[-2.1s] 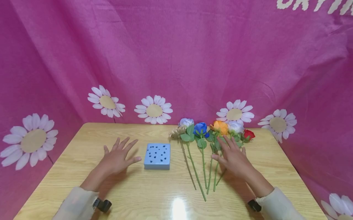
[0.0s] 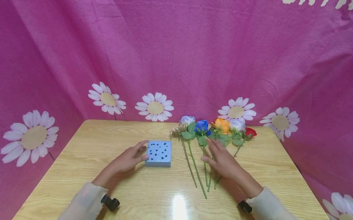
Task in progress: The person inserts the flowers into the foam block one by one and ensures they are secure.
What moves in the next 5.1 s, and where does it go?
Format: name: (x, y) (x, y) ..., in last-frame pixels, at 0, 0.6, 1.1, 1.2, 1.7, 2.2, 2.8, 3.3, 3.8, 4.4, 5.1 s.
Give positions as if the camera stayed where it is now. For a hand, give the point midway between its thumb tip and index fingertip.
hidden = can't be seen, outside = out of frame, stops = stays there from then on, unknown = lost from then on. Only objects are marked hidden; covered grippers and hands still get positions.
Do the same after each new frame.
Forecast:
right hand: (205, 146) (198, 148) (195, 149) (195, 149) (192, 150) (190, 153) (189, 154) (188, 156) (187, 157) (188, 154) (184, 151)

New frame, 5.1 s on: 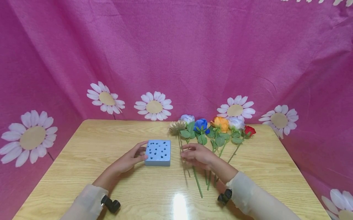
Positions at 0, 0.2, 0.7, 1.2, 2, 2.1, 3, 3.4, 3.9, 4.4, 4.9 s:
beige gerbera daisy: (181, 145) (180, 146) (179, 147) (178, 147) (176, 143) (175, 142) (169, 130) (167, 121) (164, 114) (161, 109) (156, 107)
right hand: (184, 149) (182, 149) (182, 151) (181, 151) (178, 150) (178, 150) (170, 144) (167, 139) (163, 135) (160, 130) (156, 128)

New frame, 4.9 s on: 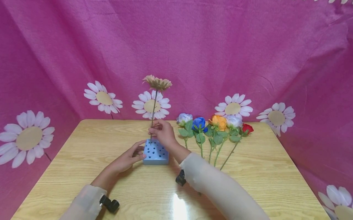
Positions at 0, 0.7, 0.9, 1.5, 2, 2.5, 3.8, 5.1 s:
beige gerbera daisy: (154, 106) (152, 110) (151, 111) (149, 114) (149, 117) (148, 117) (151, 117) (152, 117)
right hand: (154, 127) (152, 130) (151, 131) (150, 134) (150, 136) (150, 137) (152, 136) (162, 138)

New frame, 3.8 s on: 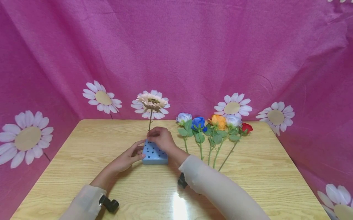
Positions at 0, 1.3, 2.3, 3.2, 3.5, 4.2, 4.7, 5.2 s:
right hand: (151, 136) (161, 137) (170, 140) (182, 144) (185, 146) (189, 150) (190, 154) (190, 157)

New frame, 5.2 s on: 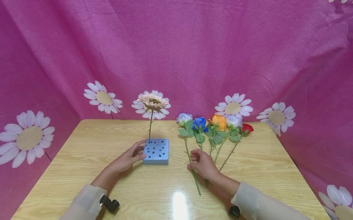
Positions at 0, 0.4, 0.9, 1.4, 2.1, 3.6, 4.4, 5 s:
pale lavender rose: (188, 151) (188, 151) (187, 151) (186, 150) (184, 147) (181, 147) (179, 140) (178, 130)
right hand: (190, 157) (191, 158) (191, 157) (190, 154) (187, 154) (183, 160) (182, 158) (181, 150)

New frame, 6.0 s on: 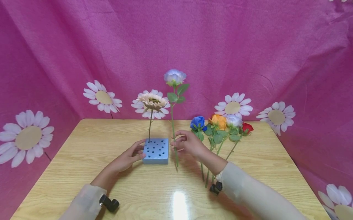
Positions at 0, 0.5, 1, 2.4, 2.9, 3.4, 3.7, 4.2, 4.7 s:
pale lavender rose: (172, 119) (170, 114) (167, 109) (159, 99) (156, 97) (156, 95) (156, 95) (156, 96) (156, 98)
right hand: (175, 139) (171, 135) (167, 132) (161, 124) (158, 123) stops

